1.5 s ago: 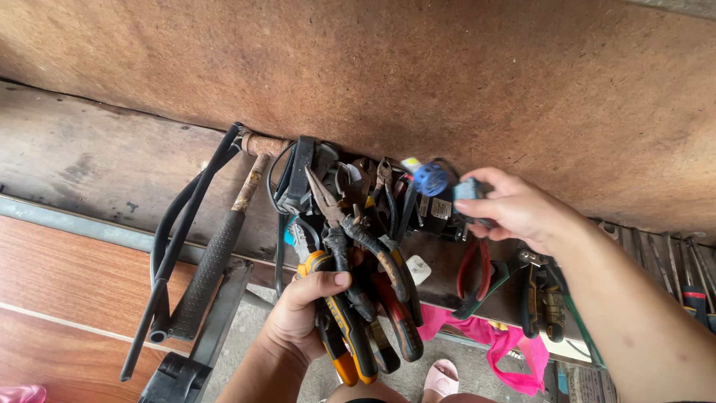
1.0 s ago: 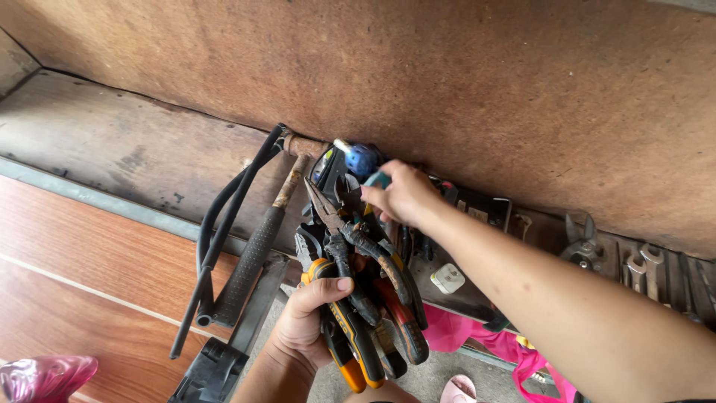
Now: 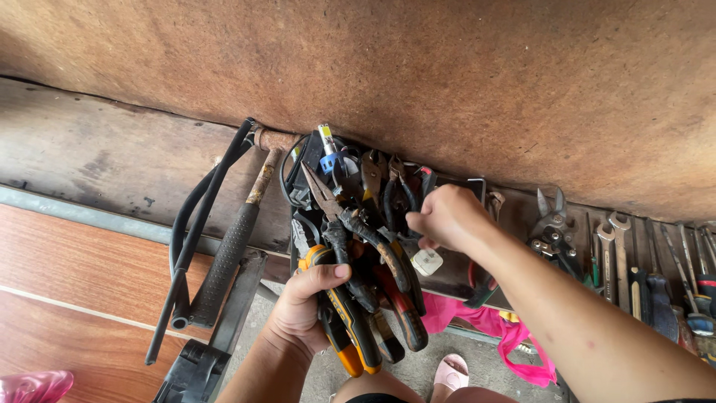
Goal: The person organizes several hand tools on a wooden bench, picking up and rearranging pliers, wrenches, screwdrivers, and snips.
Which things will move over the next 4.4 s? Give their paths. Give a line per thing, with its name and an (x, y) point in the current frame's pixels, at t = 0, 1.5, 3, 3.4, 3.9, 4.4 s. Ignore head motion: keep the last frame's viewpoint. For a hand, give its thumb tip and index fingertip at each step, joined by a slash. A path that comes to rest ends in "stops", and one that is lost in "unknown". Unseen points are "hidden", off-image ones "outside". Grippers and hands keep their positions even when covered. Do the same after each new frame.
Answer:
bunch of pliers: (349, 276) (372, 260) (415, 313) (361, 300) (368, 277) (383, 270)
small black-handled pliers: (397, 193) (412, 198) hidden hidden hidden hidden
needle-nose pliers with black taped handles: (339, 218) (361, 206) (386, 251) (335, 241) (356, 222) (373, 218)
diagonal cutters with yellow-banded dark handles: hidden (378, 181) (407, 223) (360, 215) (376, 193) (392, 193)
long-nose pliers with red and black handles: (396, 300) (422, 280) (466, 329) (413, 315) (413, 297) (429, 289)
left hand: (341, 269)/(381, 249) (366, 256)/(395, 231) (404, 308)/(414, 272) (348, 294)/(369, 262) (360, 271)/(378, 250) (380, 261)/(401, 242)
right hand: (411, 219)/(427, 235) (404, 186)/(406, 183) (462, 221)/(458, 211) (409, 211)/(394, 202) (407, 194)/(404, 191) (468, 157)/(454, 142)

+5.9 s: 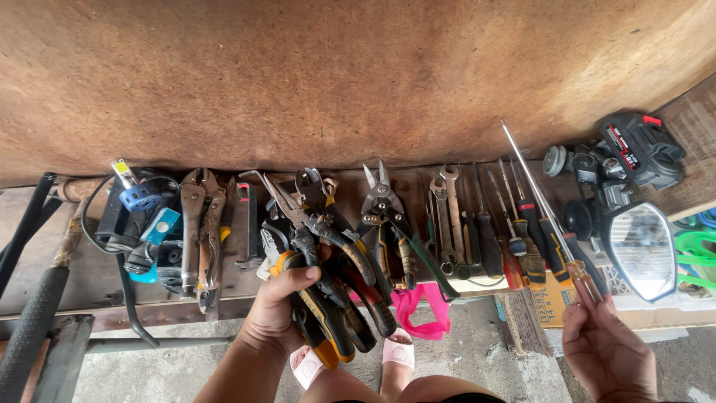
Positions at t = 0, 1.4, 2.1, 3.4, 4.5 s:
bunch of pliers: (320, 278) (336, 276) (282, 295) (142, 326) (146, 350)
long screwdriver with amber handle: (556, 229) (576, 246) (413, 214) stops
black plastic cover plate: hidden hidden hidden (274, 156) outside
needle-nose pliers with black taped handles: (305, 224) (324, 223) (261, 241) (110, 274) hidden
diagonal cutters with yellow-banded dark handles: (322, 205) (341, 203) (276, 215) (129, 251) hidden
long-nose pliers with red and black handles: (364, 293) (380, 293) (333, 308) (194, 323) hidden
left hand: (311, 270)/(332, 251) (329, 271)/(345, 253) (268, 293)/(307, 253) (109, 325)/(180, 277) (119, 332)/(170, 306)
right hand: (607, 305)/(592, 284) (611, 285)/(595, 292) (415, 246)/(428, 261) (304, 142)/(305, 144) outside

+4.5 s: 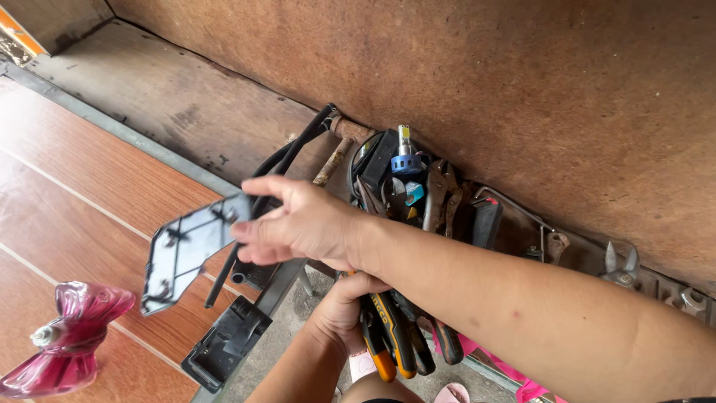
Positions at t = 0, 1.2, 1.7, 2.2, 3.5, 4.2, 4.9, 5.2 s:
bunch of pliers: (392, 302) (442, 303) (400, 304) (412, 300) (446, 304) (456, 295) (461, 303) (472, 306)
black phone holder with red corners: (483, 224) (505, 219) (436, 181) (426, 195) stops
silver hex key: (509, 203) hidden hidden (514, 203) (495, 218) (495, 218) (495, 218) (536, 225)
silver hex key: (543, 242) (543, 242) (543, 242) (543, 242) (532, 263) (507, 225) (513, 236) (553, 249)
needle-nose pliers with black taped handles: hidden (440, 238) (382, 238) (407, 236) (449, 241) (462, 234) (467, 237) (478, 240)
diagonal cutters with yellow-banded dark handles: hidden (470, 226) (415, 219) (439, 219) (480, 231) (493, 224) (498, 227) (510, 232)
long-nose pliers with red and black handles: hidden (487, 339) (435, 328) (454, 337) (485, 344) (496, 335) (501, 344) (510, 349)
left hand: (388, 277)/(417, 277) (437, 285)/(459, 263) (380, 289)/(413, 265) (402, 287)/(429, 267) (442, 291)/(458, 277) (454, 284)/(475, 274) (458, 289)/(481, 276) (469, 290)/(488, 279)
right hand: (242, 229)/(247, 192) (518, 231)/(523, 222) (460, 180)/(453, 160) (544, 221)/(544, 215) (530, 250)/(548, 238) (495, 245)/(514, 234) (506, 252)/(514, 256) (542, 247)/(539, 246)

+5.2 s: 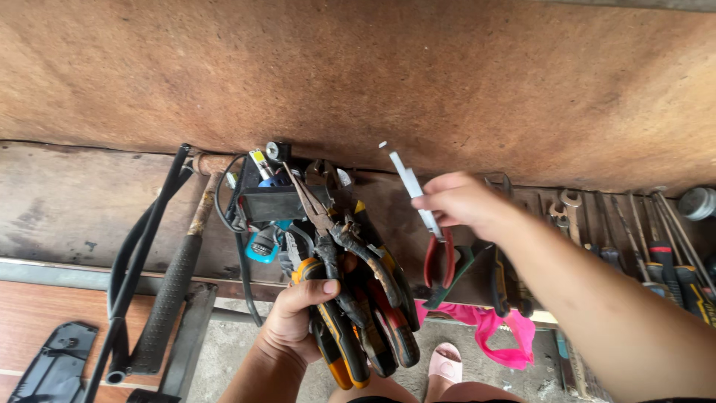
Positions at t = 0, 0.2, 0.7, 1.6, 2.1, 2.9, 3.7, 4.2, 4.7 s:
bunch of pliers: (345, 293) (356, 298) (420, 324) (411, 324) (346, 332) (291, 327) (372, 306) (348, 326) (342, 327)
silver hex key: (407, 185) (529, 200) (532, 223) stops
silver hex key: (421, 201) (542, 220) (552, 236) stops
white plug adapter: (387, 269) (387, 269) (387, 269) (387, 269) (387, 269) (310, 165) (318, 169) stops
needle-nose pliers with black taped handles: (329, 231) (346, 238) (434, 271) (412, 269) (324, 282) (245, 281) (374, 254) (421, 226) (397, 226)
diagonal cutters with yellow-banded dark handles: (354, 210) (365, 214) (424, 238) (403, 232) (335, 240) (289, 237) (377, 221) (343, 241) (342, 240)
long-nose pliers with red and black handles: (389, 317) (401, 321) (471, 350) (462, 334) (398, 341) (340, 344) (420, 317) (394, 323) (389, 330)
left hand: (331, 282)/(357, 261) (344, 289)/(368, 267) (415, 316)/(429, 284) (400, 311)/(412, 274) (329, 325)/(355, 280) (273, 322)/(310, 282) (369, 293)/(400, 272) (337, 311)/(348, 293) (333, 313)/(347, 293)
right hand: (417, 202)/(417, 202) (536, 217)/(531, 219) (544, 250)/(551, 251) (496, 243)/(500, 238) (409, 265)/(411, 236) (318, 152)/(317, 143) (404, 280)/(411, 262) (429, 241)/(442, 244) (397, 248)/(412, 221)

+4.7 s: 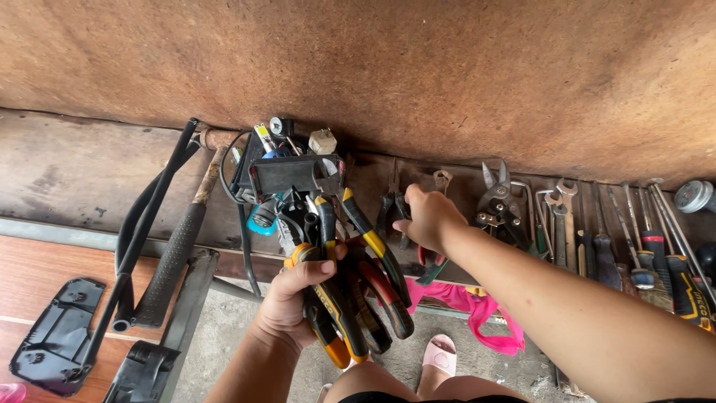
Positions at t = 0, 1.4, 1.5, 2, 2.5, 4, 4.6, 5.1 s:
bunch of pliers: (333, 282) (322, 271) (326, 271) (346, 265) (330, 273) (319, 277) (313, 271) (314, 271)
needle-nose pliers with black taped handles: (395, 199) (365, 185) stops
red-handled end nippers: (437, 196) (390, 198) (388, 198) (381, 193) (381, 193) (381, 193) (381, 172) (412, 199)
diagonal cutters with yellow-banded dark handles: (339, 201) (311, 179) (317, 182) (364, 189) (426, 200) (395, 217) (390, 198) (390, 198)
long-nose pliers with red and black handles: (378, 288) (367, 279) (371, 280) (392, 272) (378, 275) (358, 279) (350, 274) (351, 273)
left hand: (326, 267)/(341, 253) (317, 259)/(344, 239) (325, 256)/(341, 242) (351, 248)/(373, 226) (333, 258)/(340, 246) (322, 267)/(330, 252) (313, 260)/(321, 247) (315, 262)/(323, 248)
right hand: (396, 225)/(412, 200) (395, 213)/(401, 196) (394, 208)/(397, 189) (389, 240)/(383, 234) (429, 220)/(437, 224) (394, 205)/(400, 206) (388, 174)/(390, 175) (412, 207)/(430, 199)

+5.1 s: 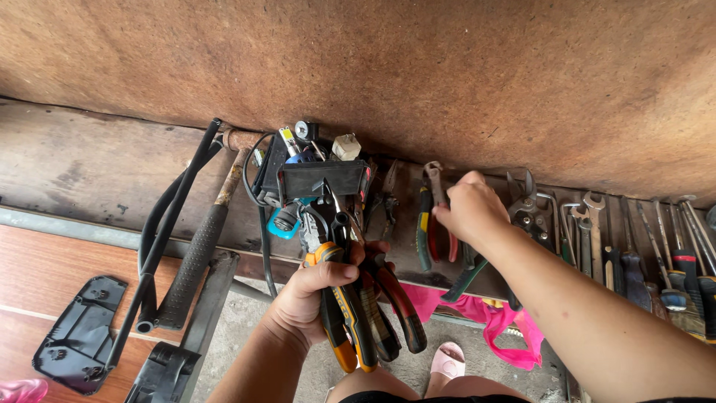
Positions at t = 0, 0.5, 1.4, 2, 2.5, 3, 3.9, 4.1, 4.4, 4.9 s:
bunch of pliers: (347, 282) (352, 279) (384, 249) (384, 273) (404, 281) (417, 291) (421, 288) (415, 288) (405, 279) (407, 278)
long-nose pliers with red and black handles: (386, 287) (400, 285) (466, 240) (472, 235) (486, 232) stops
green-handled tin snips: (526, 216) (526, 216) (526, 216) (526, 216) (526, 216) (526, 226) (530, 224) (504, 229) (495, 225) (497, 228)
left hand: (348, 273)/(355, 259) (353, 270)/(359, 257) (394, 238)/(394, 232) (402, 273)/(398, 262) (426, 287)/(424, 267) (437, 301)/(435, 282) (442, 300)/(436, 281) (436, 297)/(433, 280) (420, 280)/(422, 262) (424, 282)/(422, 263)
right hand: (434, 216)/(452, 209) (429, 219)/(433, 212) (431, 260)/(425, 250) (460, 243)/(476, 246) (496, 277)/(499, 289) (476, 242)/(478, 266) (475, 239)/(478, 264) (451, 254)/(476, 264) (478, 251)/(499, 251) (486, 265)/(497, 261)

